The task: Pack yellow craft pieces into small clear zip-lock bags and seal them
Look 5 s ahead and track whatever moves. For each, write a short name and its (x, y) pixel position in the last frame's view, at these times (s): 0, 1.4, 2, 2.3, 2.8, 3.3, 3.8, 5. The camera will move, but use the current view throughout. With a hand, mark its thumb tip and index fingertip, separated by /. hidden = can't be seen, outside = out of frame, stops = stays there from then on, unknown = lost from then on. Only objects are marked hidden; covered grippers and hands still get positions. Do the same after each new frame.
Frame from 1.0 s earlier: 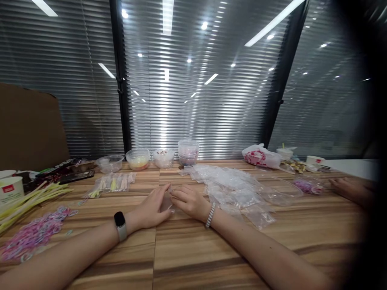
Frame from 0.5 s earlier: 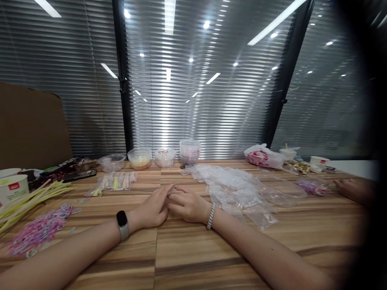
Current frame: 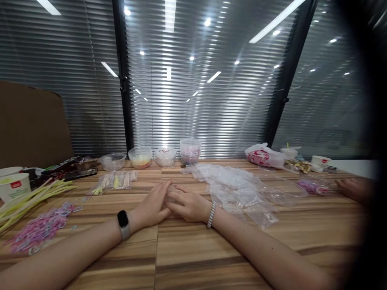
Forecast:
left hand: (170, 206)/(172, 182) (173, 203)/(173, 182) (171, 199)/(171, 183) (174, 206)/(172, 183) (174, 204)/(173, 185) (171, 203)/(174, 189) (170, 198)/(174, 193) (171, 200)/(175, 189)
right hand: (174, 209)/(169, 205) (179, 203)/(171, 192) (177, 201)/(170, 193) (177, 202)/(171, 194) (179, 202)/(171, 191) (179, 202)/(172, 192) stops

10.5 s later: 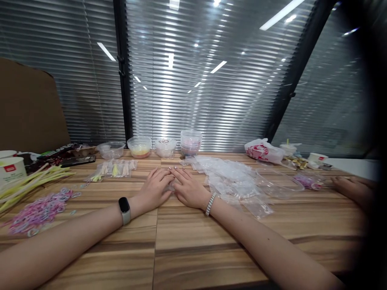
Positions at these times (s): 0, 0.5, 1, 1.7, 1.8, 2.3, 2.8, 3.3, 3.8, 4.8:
right hand: (176, 192)/(173, 185) (176, 192)/(173, 185) (176, 192)/(174, 185) (177, 192)/(173, 185) (177, 192)/(173, 185) (177, 191)/(172, 184) (178, 192)/(171, 189) (175, 197)/(172, 194) (172, 193)/(174, 198) (170, 194)/(168, 194)

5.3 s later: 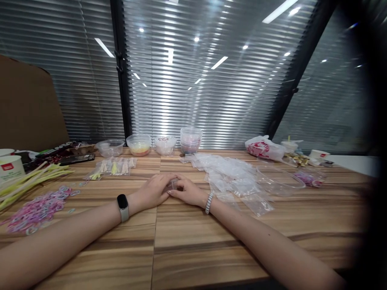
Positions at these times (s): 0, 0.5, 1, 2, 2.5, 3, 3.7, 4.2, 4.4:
left hand: (169, 191)/(178, 178) (169, 191)/(176, 176) (169, 189)/(174, 172) (169, 189)/(174, 174) (171, 188)/(174, 174) (171, 189)/(173, 175) (169, 187)/(174, 172) (169, 188)/(173, 171) (170, 188)/(173, 176)
right hand: (170, 191)/(169, 191) (170, 190)/(169, 193) (172, 188)/(170, 189) (172, 187)/(171, 180) (173, 186)/(173, 183) (173, 187)/(173, 184) (175, 188)/(168, 176) (177, 186)/(171, 172) (191, 167)/(187, 157)

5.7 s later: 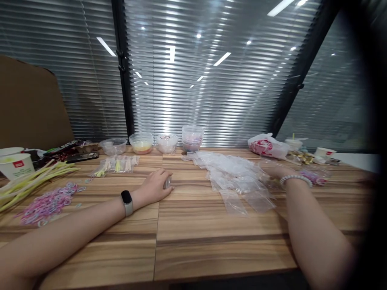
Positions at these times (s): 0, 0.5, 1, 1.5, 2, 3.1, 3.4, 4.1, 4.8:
small clear zip-lock bag: (167, 182) (167, 181) (168, 181) (171, 181) (170, 180) (175, 183) (173, 184) (174, 187) (176, 186)
yellow craft piece: hidden hidden (245, 136) (189, 170) (177, 179) (174, 183) (172, 183) hidden hidden
left hand: (172, 186)/(173, 175) (172, 187)/(173, 174) (172, 187)/(173, 168) (176, 188)/(175, 173) (175, 187)/(172, 170) (176, 193)/(179, 175) (176, 191)/(178, 173) (176, 196)/(179, 176) (178, 198)/(180, 175)

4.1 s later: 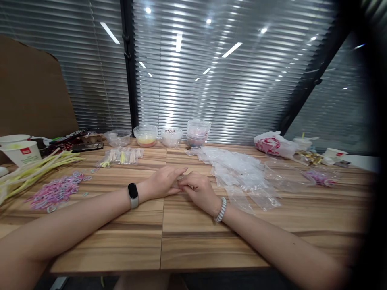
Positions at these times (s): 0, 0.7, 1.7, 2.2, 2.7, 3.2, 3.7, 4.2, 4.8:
small clear zip-lock bag: (180, 180) (182, 180) (183, 181) (178, 173) (173, 165) (174, 166) (175, 166) (187, 158) (190, 161)
yellow craft piece: hidden hidden hidden hidden (170, 165) (173, 166) (175, 165) (187, 157) (189, 161)
left hand: (181, 189)/(185, 171) (183, 192)/(186, 170) (184, 192)/(189, 173) (182, 185)/(191, 175) (182, 186)/(195, 184) (183, 191)/(196, 189) (184, 191)/(196, 190) (182, 186)/(195, 182) (181, 187)/(195, 183)
right hand: (182, 185)/(178, 187) (183, 182)/(186, 167) (180, 183)/(180, 171) (181, 180)/(184, 166) (183, 184)/(187, 161) (184, 185)/(183, 168) (184, 186)/(184, 166) (192, 177)/(195, 157) (192, 170)/(197, 157)

